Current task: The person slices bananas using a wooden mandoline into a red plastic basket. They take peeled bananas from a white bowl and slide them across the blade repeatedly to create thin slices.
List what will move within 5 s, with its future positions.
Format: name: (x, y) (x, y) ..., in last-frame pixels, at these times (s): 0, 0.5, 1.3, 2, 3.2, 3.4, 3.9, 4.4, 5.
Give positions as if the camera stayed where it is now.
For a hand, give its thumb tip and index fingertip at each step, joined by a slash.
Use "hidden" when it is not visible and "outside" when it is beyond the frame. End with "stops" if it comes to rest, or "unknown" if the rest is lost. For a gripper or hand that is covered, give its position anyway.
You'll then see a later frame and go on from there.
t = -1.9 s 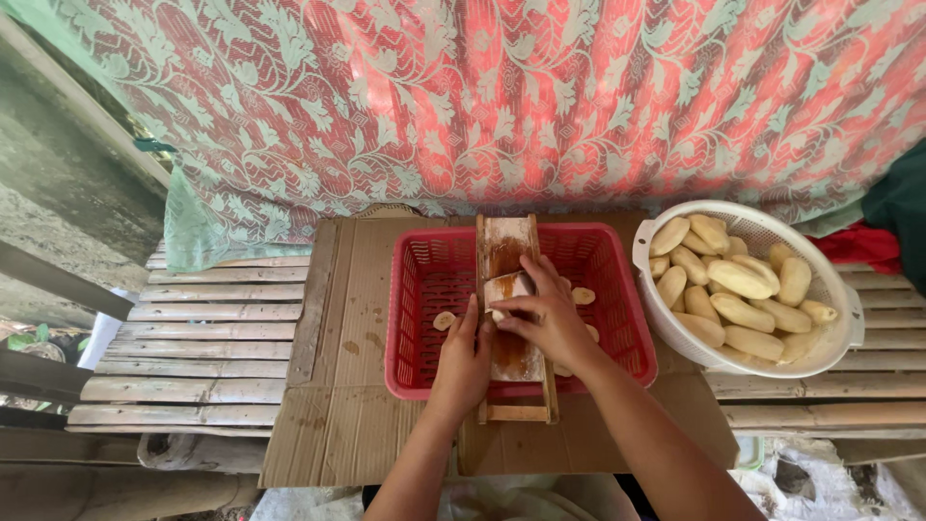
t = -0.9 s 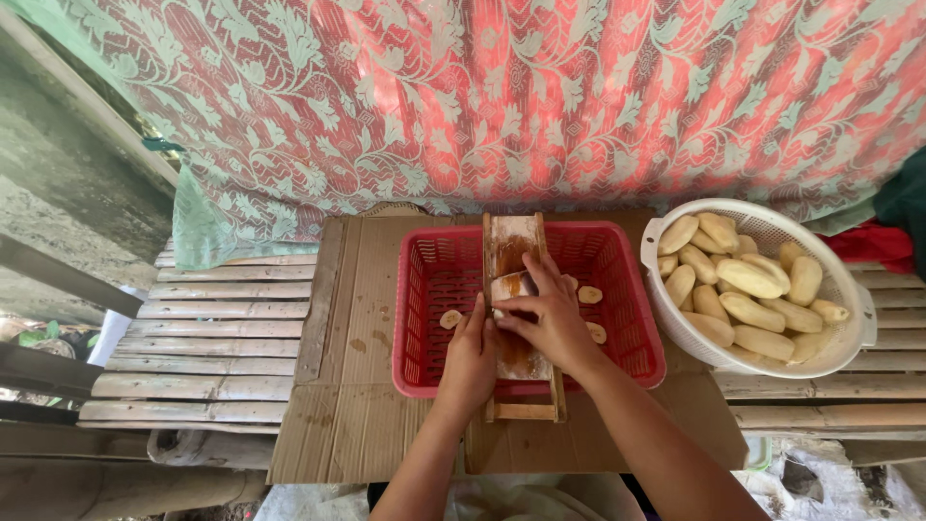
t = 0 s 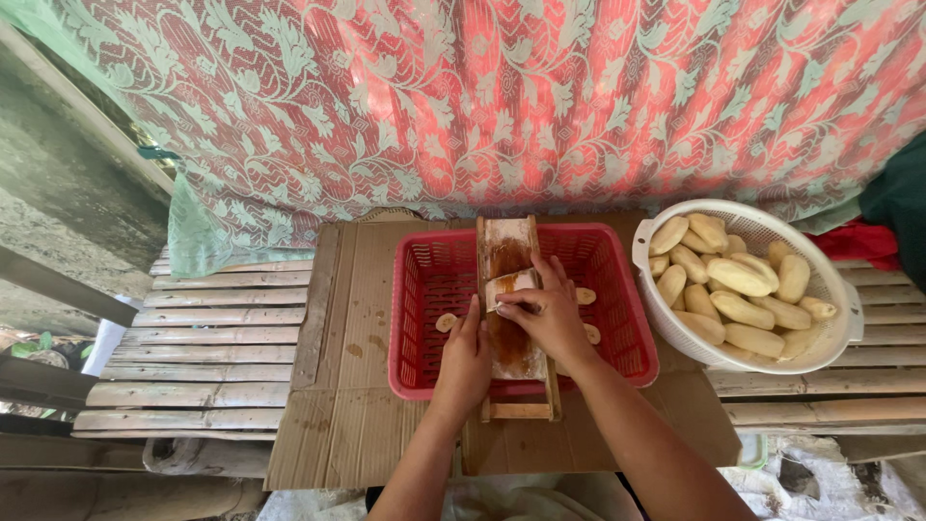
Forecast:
peeled banana: (668, 236) (668, 236) (668, 236) (668, 236) (668, 236) (668, 236) (666, 233) (574, 268) (507, 274)
right hand: (501, 309)/(501, 297) (503, 313)/(502, 291) (511, 309)/(513, 293) (512, 291)/(515, 280) (521, 213)/(525, 209) (576, 182)/(578, 179) (649, 230)/(700, 208) (566, 278)/(595, 235) (504, 283)/(516, 250)

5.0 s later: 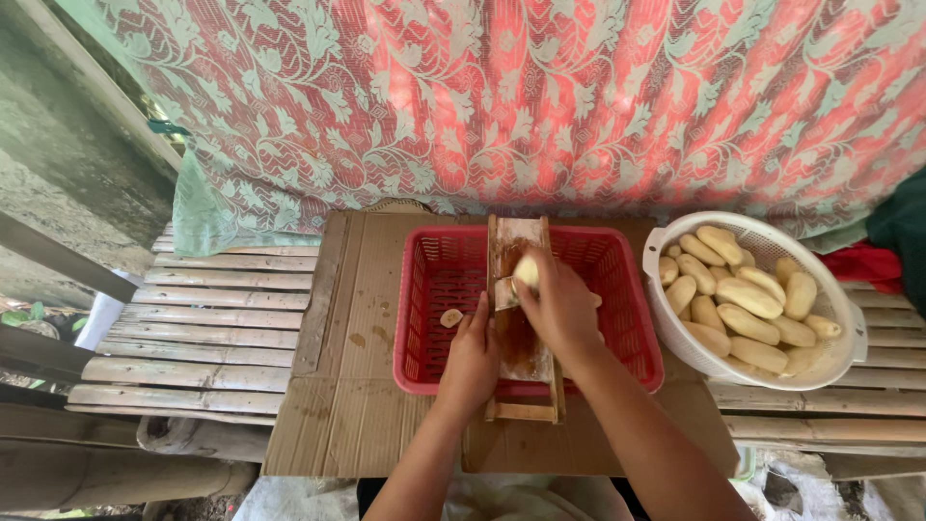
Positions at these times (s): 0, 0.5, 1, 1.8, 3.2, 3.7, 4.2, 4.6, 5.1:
peeled banana: (527, 274) (540, 251) (540, 237) (533, 329) (540, 240) (539, 248) (526, 263) (527, 326) (532, 343)
right hand: (518, 282)/(533, 250) (528, 259)/(546, 226) (526, 243)/(543, 221) (519, 340)/(537, 313) (522, 245)/(544, 217) (524, 257)/(544, 232) (510, 271)/(527, 242) (512, 341)/(529, 303) (514, 360)/(529, 324)

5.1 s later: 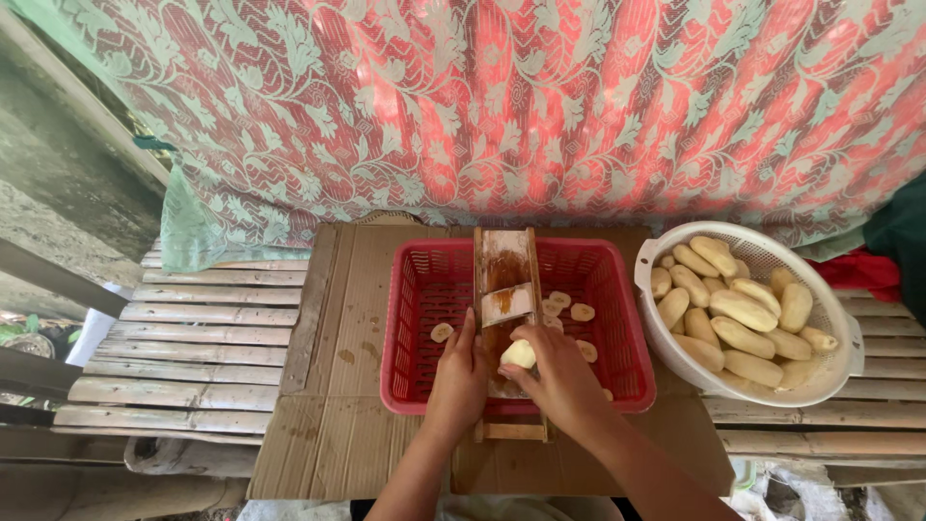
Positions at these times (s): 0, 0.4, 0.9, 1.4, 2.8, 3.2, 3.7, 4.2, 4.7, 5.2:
peeled banana: (518, 356) (516, 303) (515, 254) (509, 344) (518, 269) (518, 296) (518, 349) (519, 365) (517, 361) (513, 340)
right hand: (501, 372)/(516, 336) (503, 318)/(517, 285) (501, 266)/(514, 231) (509, 360)/(514, 331) (512, 273)/(522, 252) (512, 300)/(525, 279) (521, 366)/(525, 341) (516, 380)/(520, 357) (519, 383)/(522, 355) (516, 361)/(515, 331)

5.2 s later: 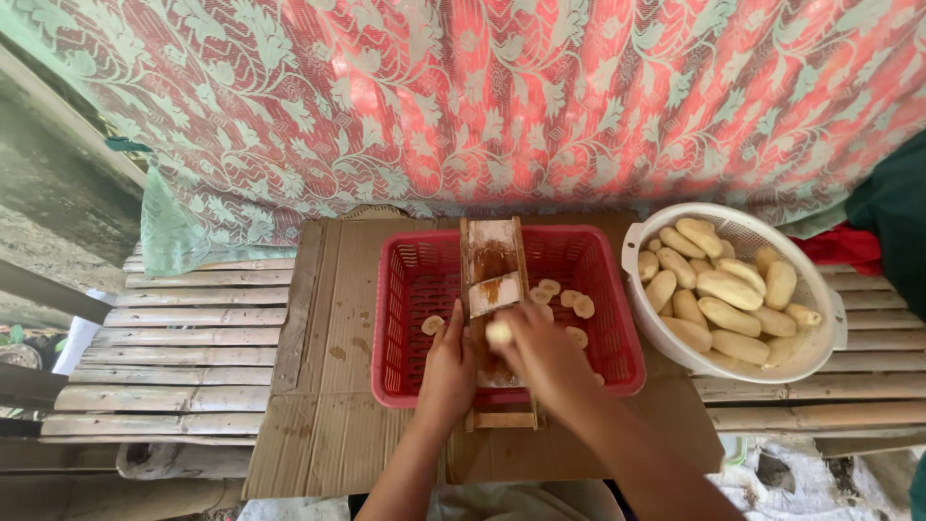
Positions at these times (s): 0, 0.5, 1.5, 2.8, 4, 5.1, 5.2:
peeled banana: (499, 333) (498, 308) (497, 264) (495, 357) (482, 282) (491, 275) (491, 254)
right hand: (503, 354)/(500, 323) (499, 320)/(498, 292) (488, 269)/(490, 246) (494, 367)/(493, 344) (483, 293)/(484, 270) (492, 288)/(492, 262) (485, 267)/(491, 243)

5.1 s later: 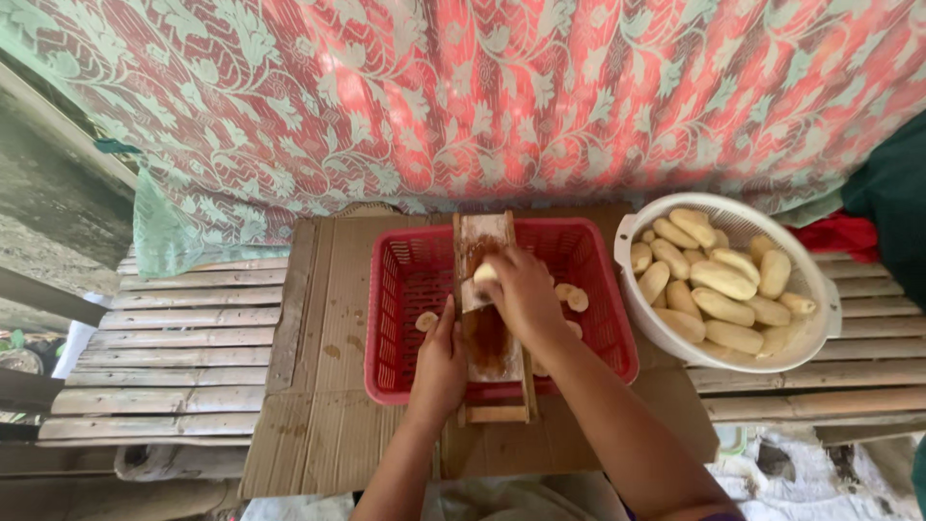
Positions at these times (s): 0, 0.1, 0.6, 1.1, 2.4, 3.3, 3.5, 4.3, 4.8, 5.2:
peeled banana: (485, 274) (484, 252) (480, 256) (488, 258) (489, 326) (482, 257) (486, 340) (481, 262) (496, 282) (482, 339)
right hand: (485, 286)/(486, 260) (479, 265)/(484, 241) (475, 265)/(477, 244) (483, 268)/(490, 243) (491, 338)/(485, 314) (478, 266)/(480, 242) (488, 356)/(484, 329) (477, 273)/(477, 249) (493, 291)/(496, 267) (485, 345)/(484, 318)

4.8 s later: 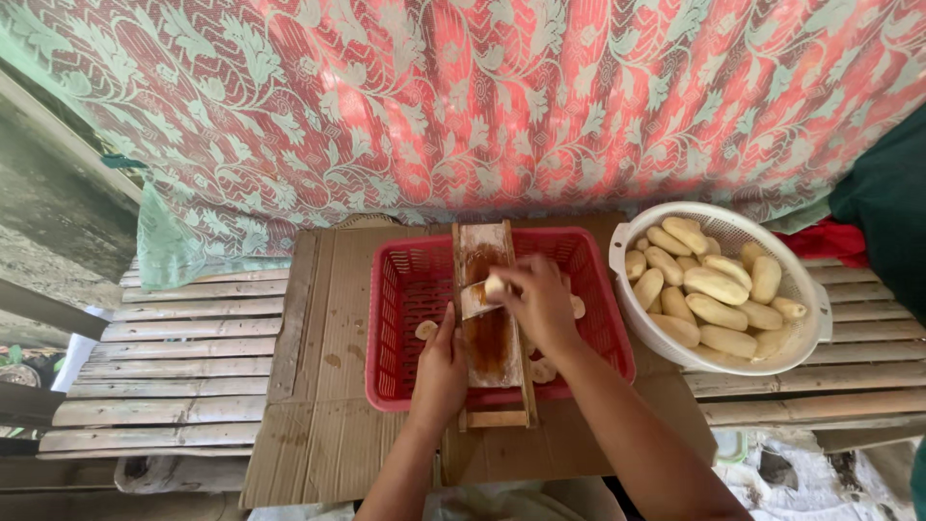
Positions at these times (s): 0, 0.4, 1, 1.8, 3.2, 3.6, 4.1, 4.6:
peeled banana: (495, 287) (482, 343) (503, 331) (478, 333) (482, 304) (497, 333) (494, 299) (480, 292)
right hand: (492, 296)/(495, 272) (485, 350)/(483, 323) (501, 347)/(500, 318) (477, 344)/(476, 319) (478, 315)/(480, 292) (494, 346)/(496, 320) (491, 312)/(495, 287) (481, 304)/(482, 281)

